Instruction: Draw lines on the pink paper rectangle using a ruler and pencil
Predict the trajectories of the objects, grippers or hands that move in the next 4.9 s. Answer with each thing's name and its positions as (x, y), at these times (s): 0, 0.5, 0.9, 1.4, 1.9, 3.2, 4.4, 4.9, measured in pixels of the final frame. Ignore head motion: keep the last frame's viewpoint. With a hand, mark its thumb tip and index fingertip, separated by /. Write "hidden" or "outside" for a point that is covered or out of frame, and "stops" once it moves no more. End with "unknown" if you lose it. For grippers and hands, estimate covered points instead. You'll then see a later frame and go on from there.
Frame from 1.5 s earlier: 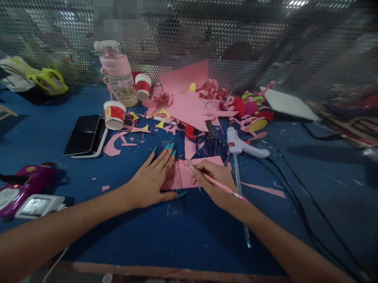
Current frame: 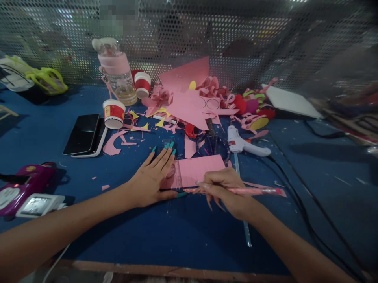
pink pencil: (232, 191) (230, 156) (232, 156) (231, 155) (230, 155) (233, 169) (224, 188) (231, 192)
right hand: (199, 183)/(215, 202) (218, 147)/(218, 152) (211, 150)/(221, 151) (220, 153)/(220, 151) (219, 152)/(218, 151) (215, 155)/(208, 153) (193, 172)/(202, 191) (197, 183)/(213, 200)

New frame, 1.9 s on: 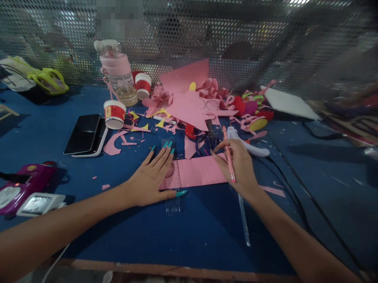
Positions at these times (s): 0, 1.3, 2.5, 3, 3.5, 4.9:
pink pencil: (229, 156) (232, 169) (223, 188) (230, 191) (231, 154) (228, 155)
right hand: (219, 153)/(218, 151) (214, 155)/(208, 153) (193, 171)/(202, 190) (197, 182)/(213, 199) (215, 146)/(217, 147) (217, 152)/(219, 148)

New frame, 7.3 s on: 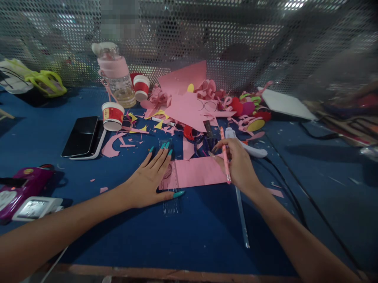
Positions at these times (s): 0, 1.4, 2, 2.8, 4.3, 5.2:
pink pencil: (225, 156) (235, 175) (208, 176) (228, 155) (207, 175) (225, 190)
right hand: (216, 153)/(217, 149) (209, 155)/(202, 165) (187, 162)/(189, 173) (215, 148)/(215, 148) (186, 166)/(189, 173) (193, 182)/(207, 198)

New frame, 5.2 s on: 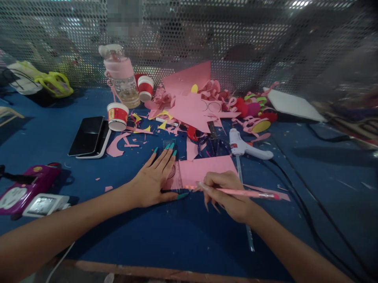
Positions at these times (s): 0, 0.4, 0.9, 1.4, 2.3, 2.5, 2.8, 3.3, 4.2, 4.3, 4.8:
pink pencil: (230, 192) (233, 191) (236, 159) (239, 157) (235, 157) (235, 157) (238, 156) (233, 175) (212, 172) (212, 174) (216, 181)
right hand: (198, 183)/(211, 200) (204, 181)/(215, 199) (217, 149)/(221, 151) (220, 147)/(225, 148) (223, 151)/(223, 148) (222, 151)/(223, 148) (221, 147)/(224, 145) (215, 157)/(210, 153) (191, 164)/(190, 171) (191, 165)/(190, 171) (194, 171)/(194, 182)

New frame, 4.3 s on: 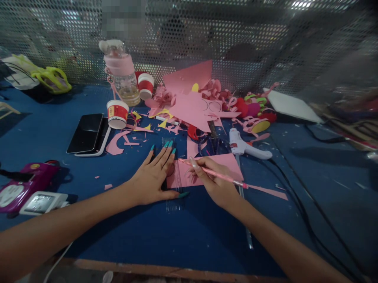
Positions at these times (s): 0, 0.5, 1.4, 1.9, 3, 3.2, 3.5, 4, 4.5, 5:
pink pencil: (213, 173) (217, 180) (238, 156) (240, 157) (244, 156) (243, 166) (243, 168) (238, 166) (226, 168) (214, 169)
right hand: (192, 163)/(191, 170) (195, 170)/(194, 181) (227, 146)/(224, 148) (214, 151)/(226, 147) (227, 144)/(224, 145) (228, 147)/(217, 148) (221, 147)/(220, 157) (210, 155)/(212, 162) (201, 161)/(201, 166) (196, 162)/(192, 167)

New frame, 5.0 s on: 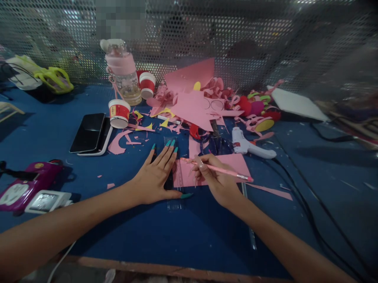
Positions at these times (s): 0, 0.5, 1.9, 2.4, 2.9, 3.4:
pink pencil: (217, 169) (214, 175) (244, 150) (240, 150) (254, 150) (248, 162)
right hand: (198, 162)/(194, 166) (195, 165)/(195, 175) (225, 145)/(234, 144) (220, 149)/(231, 147) (240, 140)/(238, 141) (231, 145)/(230, 155)

